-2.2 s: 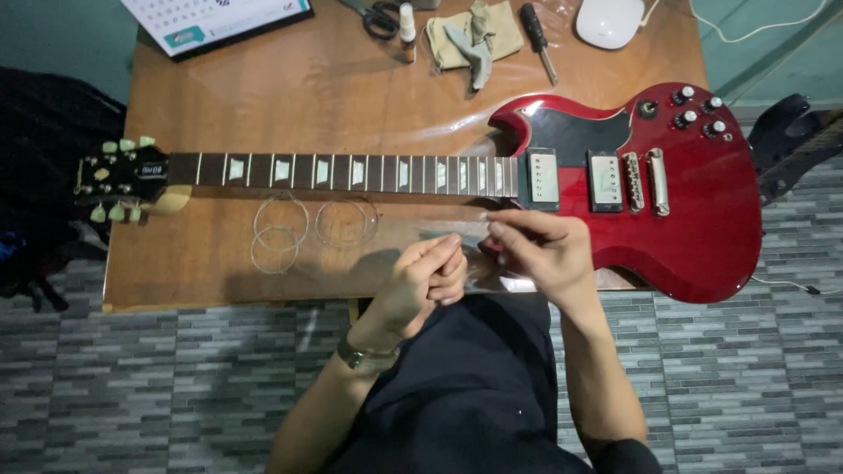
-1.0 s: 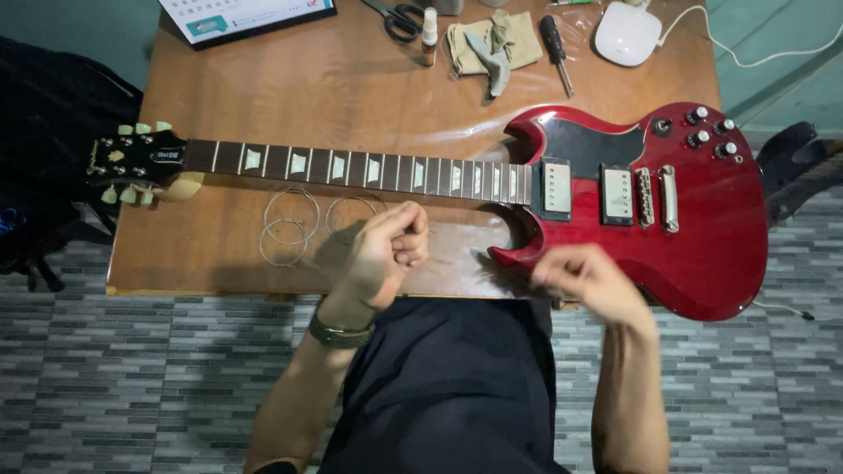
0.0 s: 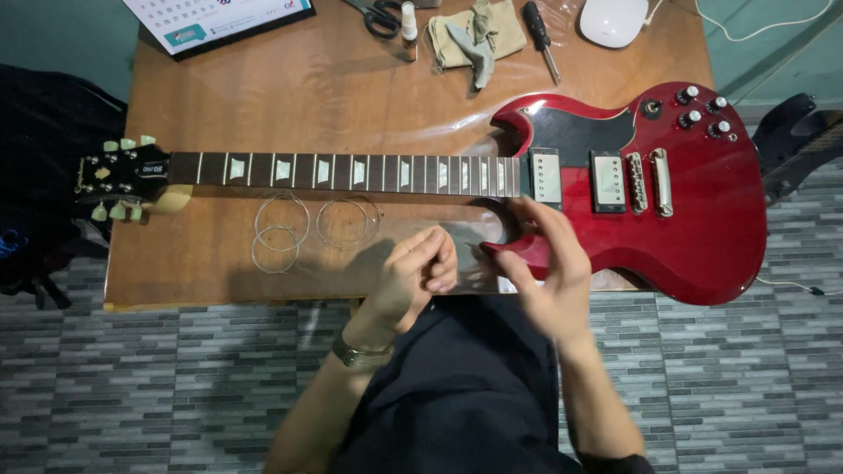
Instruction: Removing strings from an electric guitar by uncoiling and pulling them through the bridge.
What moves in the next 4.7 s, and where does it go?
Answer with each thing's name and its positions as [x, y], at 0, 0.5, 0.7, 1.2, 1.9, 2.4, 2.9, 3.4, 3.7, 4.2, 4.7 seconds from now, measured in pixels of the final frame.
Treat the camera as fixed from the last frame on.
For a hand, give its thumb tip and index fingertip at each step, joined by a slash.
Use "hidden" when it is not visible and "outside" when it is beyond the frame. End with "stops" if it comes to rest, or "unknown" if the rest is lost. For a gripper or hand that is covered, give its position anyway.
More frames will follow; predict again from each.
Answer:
thin metal guitar string: [448, 234] [472, 242] [479, 245] [479, 259] [488, 290] [492, 292] [475, 291] [485, 303] [487, 287] [483, 294] [480, 293]
left hand: [439, 229]/[442, 256] [460, 238]/[461, 264] [466, 241]/[471, 261] [465, 239]/[478, 256] [466, 255]/[495, 290] [489, 298]/[496, 289] [428, 278]/[425, 207] [480, 327]/[479, 323] [485, 285]/[489, 271] [448, 263]/[475, 256] [474, 321]/[473, 308]
right hand: [497, 248]/[522, 199] [506, 248]/[490, 229] [494, 237]/[491, 237] [494, 263]/[491, 250] [504, 272]/[502, 276] [494, 283]/[494, 287] [513, 271]/[508, 273] [513, 285]/[509, 288] [514, 277]/[509, 281] [523, 271]/[516, 275] [513, 275]/[506, 278]

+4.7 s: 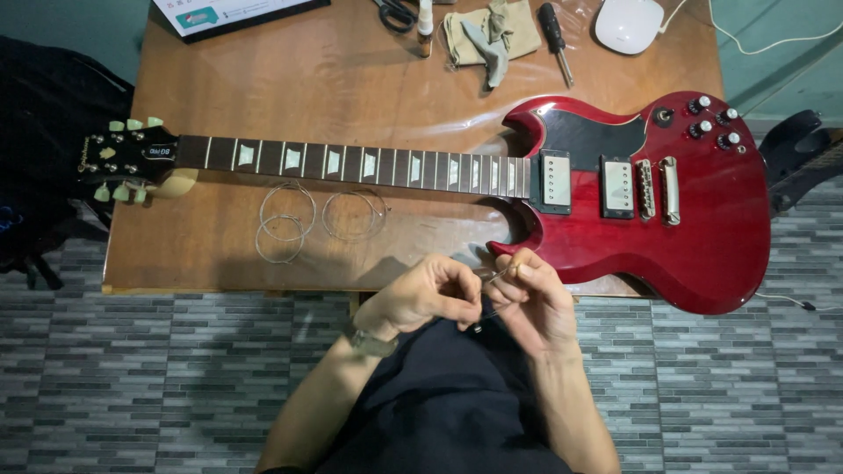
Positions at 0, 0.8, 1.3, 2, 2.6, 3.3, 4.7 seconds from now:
thin metal guitar string: [487, 290] [481, 277] [382, 267] [362, 219] [372, 204] stops
thin metal guitar string: hidden hidden hidden hidden [583, 183] [587, 189] [348, 223]
left hand: [479, 318]/[478, 305] [464, 298]/[474, 289] [363, 250]/[369, 247] [365, 226]/[370, 220] [522, 193]/[530, 189] [561, 134]/[527, 122] [260, 202]/[289, 192]
right hand: [519, 272]/[513, 276] [514, 263]/[510, 261] [421, 260]/[421, 255] [453, 257]/[450, 251] [651, 158]/[654, 156] [501, 220]/[504, 220] [657, 161]/[656, 160]

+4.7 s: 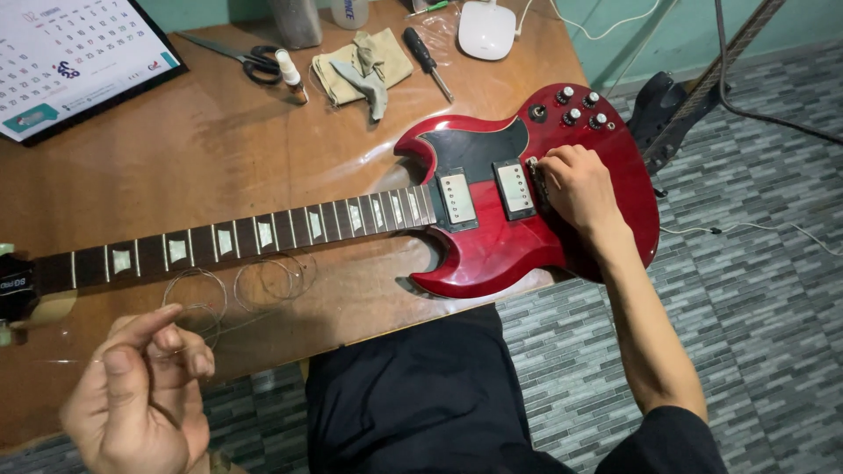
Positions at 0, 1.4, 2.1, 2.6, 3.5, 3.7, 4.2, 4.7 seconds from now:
thin metal guitar string: [250, 320] [508, 337] [437, 333] [431, 293] [451, 332] [438, 335] [436, 324] [438, 333]
left hand: [124, 349]/[166, 318] [515, 332]/[525, 329] [317, 409]/[300, 443] [215, 428]/[215, 454] [443, 351]/[449, 347] [420, 336]/[429, 332] [432, 340]/[431, 337] [433, 354]/[429, 347]
right hand: [543, 166]/[542, 165] [499, 391]/[490, 385] [663, 183]/[660, 177] [641, 156]/[644, 145] [460, 345]/[458, 316] [446, 368]/[443, 340] [443, 327]/[438, 315] [454, 336]/[447, 329]

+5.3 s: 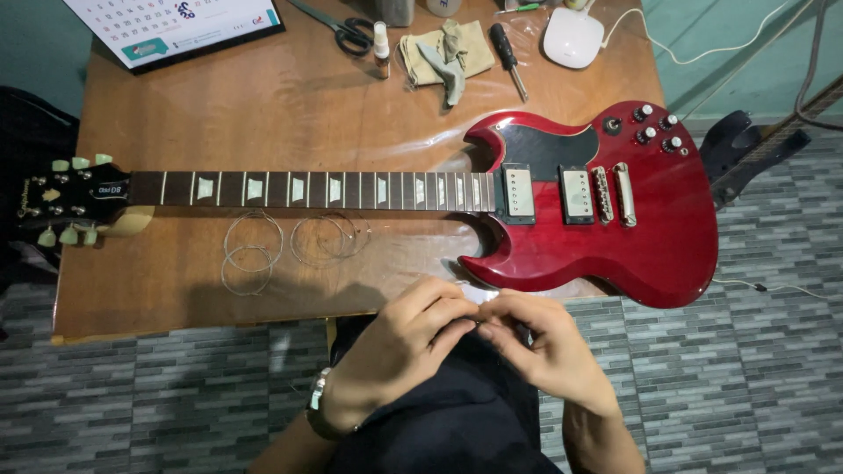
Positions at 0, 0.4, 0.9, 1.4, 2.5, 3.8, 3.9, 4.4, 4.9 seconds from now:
thin metal guitar string: [477, 313] [479, 306] [487, 305] [486, 307] [498, 324] [496, 314] [494, 314] [489, 307] [508, 301]
left hand: [471, 324]/[478, 311] [473, 316]/[469, 307] [481, 314]/[473, 297] [483, 317]/[477, 311] [486, 319]/[479, 318] [476, 319]/[468, 324] [476, 320]/[468, 322] [464, 312]/[457, 318] [495, 305]/[496, 288]
right hand: [481, 327]/[480, 323] [490, 322]/[485, 314] [502, 317]/[503, 310] [496, 313]/[496, 307] [514, 333]/[512, 327] [516, 316]/[521, 308] [512, 313]/[516, 308] [515, 315]/[516, 303] [525, 301]/[524, 303]

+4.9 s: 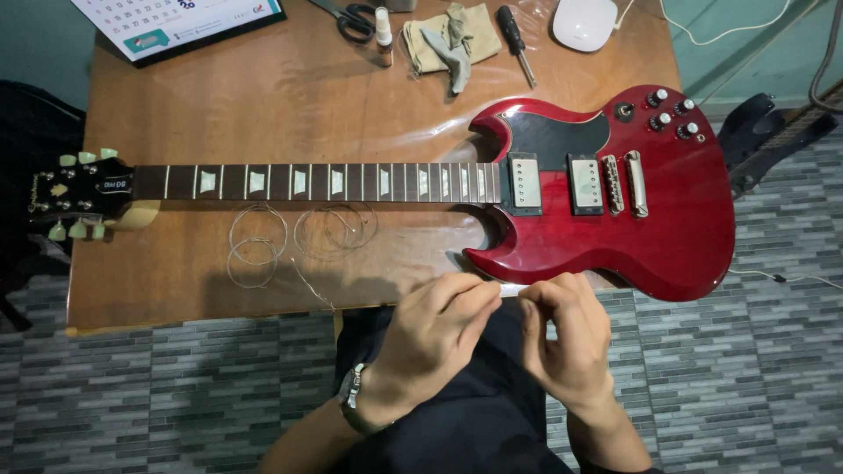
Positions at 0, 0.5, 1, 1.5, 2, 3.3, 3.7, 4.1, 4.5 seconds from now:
thin metal guitar string: [510, 298] [510, 299] [509, 305] [518, 317] [530, 312] [475, 296] [492, 293] [489, 291] [510, 259]
left hand: [496, 301]/[497, 284] [497, 313]/[489, 298] [503, 325]/[498, 310] [517, 334]/[514, 303] [521, 323]/[518, 308] [460, 262]/[455, 274] [456, 271]/[453, 286] [487, 301]/[480, 305] [435, 262]/[478, 231]
right hand: [527, 297]/[526, 299] [533, 299]/[530, 305] [523, 301]/[525, 298] [532, 304]/[545, 304] [546, 300]/[556, 301] [482, 312]/[491, 302] [523, 310]/[533, 315] [498, 302]/[493, 287] [539, 241]/[536, 242]

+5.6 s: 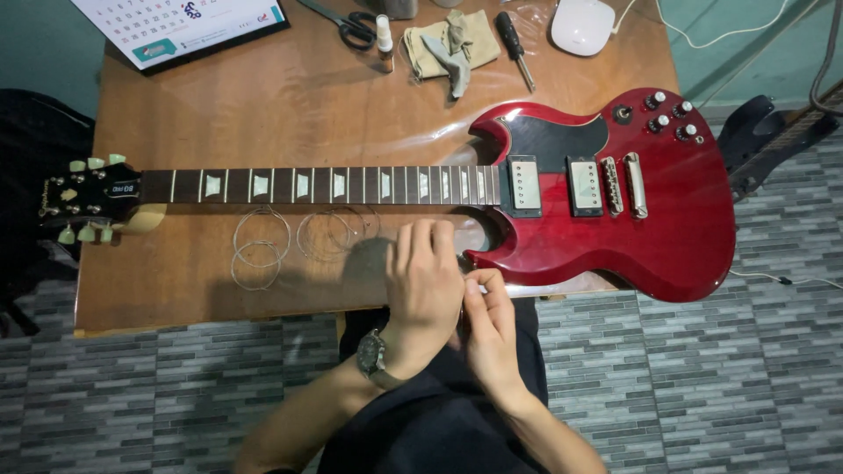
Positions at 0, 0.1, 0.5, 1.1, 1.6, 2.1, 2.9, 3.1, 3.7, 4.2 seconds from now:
thin metal guitar string: [465, 279] [462, 274] [447, 289] [471, 278] [447, 253] [451, 262] [467, 260] [484, 275] [471, 273] [491, 284]
left hand: [445, 246]/[446, 238] [434, 243]/[437, 233] [420, 220]/[425, 234] [461, 305]/[461, 313] [422, 236]/[437, 245] [431, 254]/[446, 261] [455, 255]/[468, 254] [470, 272]/[480, 272] [460, 265]/[467, 266] [463, 288]/[483, 288]
right hand: [471, 283]/[465, 291] [463, 287]/[459, 297] [450, 286]/[447, 303] [501, 244]/[482, 251] [513, 291]/[526, 274] [454, 270]/[457, 249] [492, 275]/[474, 263] [496, 256]/[482, 243] [485, 266]/[466, 269] [501, 278]/[494, 274]

